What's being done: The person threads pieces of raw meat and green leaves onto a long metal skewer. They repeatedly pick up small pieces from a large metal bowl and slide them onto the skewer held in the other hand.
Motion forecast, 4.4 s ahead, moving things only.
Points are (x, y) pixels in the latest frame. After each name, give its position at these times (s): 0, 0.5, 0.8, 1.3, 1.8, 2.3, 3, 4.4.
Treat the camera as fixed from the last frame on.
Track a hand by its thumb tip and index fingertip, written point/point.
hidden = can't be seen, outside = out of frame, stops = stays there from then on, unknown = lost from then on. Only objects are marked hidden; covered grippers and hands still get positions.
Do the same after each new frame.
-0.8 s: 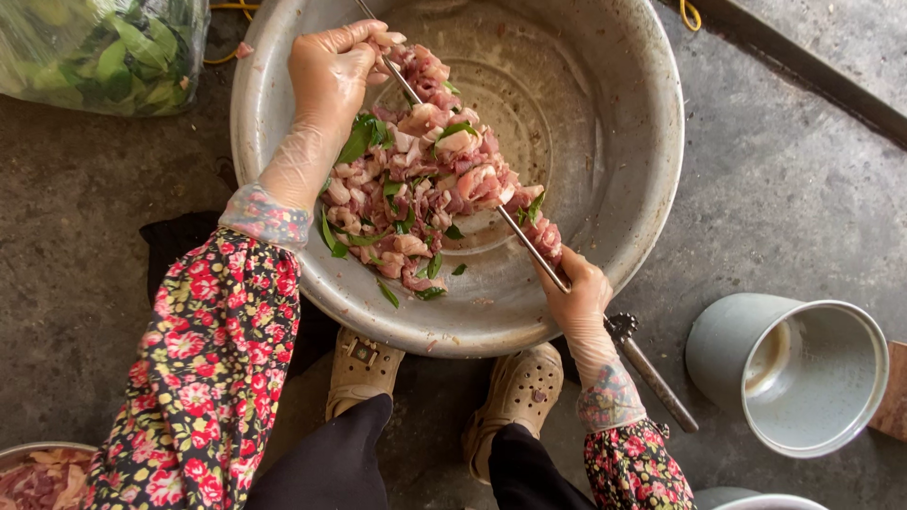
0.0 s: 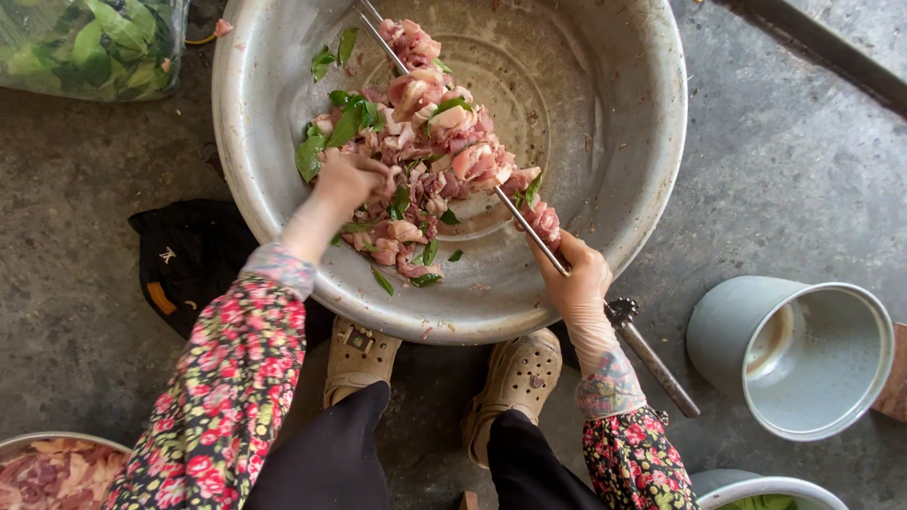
pink raw meat piece: hidden (358, 71) outside hidden hidden hidden hidden hidden
small green leaf: hidden hidden hidden hidden (357, 49) (380, 12) (401, 67) hidden
left hand: (380, 179)/(386, 179) (352, 81)/(354, 62) (349, 15)/outside (382, 118)/(397, 99) (343, 51)/(345, 42) (360, 17)/(359, 15) (383, 169)/(376, 167) outside

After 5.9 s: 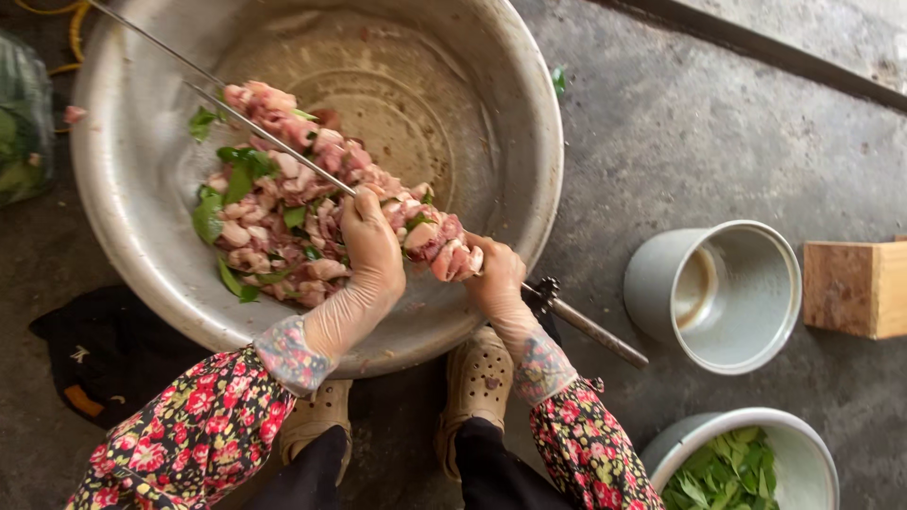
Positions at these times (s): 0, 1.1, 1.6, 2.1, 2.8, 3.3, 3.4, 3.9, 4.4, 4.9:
long two-pronged metal skewer: (383, 213) (400, 203) (402, 198) (400, 196) (411, 211) (410, 178) (407, 182) stops
pink raw meat piece: hidden hidden (219, 104) (225, 75) (228, 106) hidden hidden hidden hidden hidden
large green leaf: hidden hidden hidden hidden hidden (222, 205) (222, 205) (223, 86) (238, 81) (239, 74)
left hand: (366, 191)/(384, 196) (277, 207)/(279, 194) (202, 107)/(211, 102) (222, 87)/(224, 61) (230, 115)/(229, 94) (279, 198)/(290, 182) (291, 222)/(296, 192) (197, 78)/(204, 78) (226, 80)/(219, 60) (221, 72)/(220, 66)
right hand: (454, 261)/(457, 238) (467, 253)/(468, 232) (469, 249)/(471, 225) (468, 249)/(472, 227) (474, 253)/(477, 227) (481, 245)/(482, 228) stops

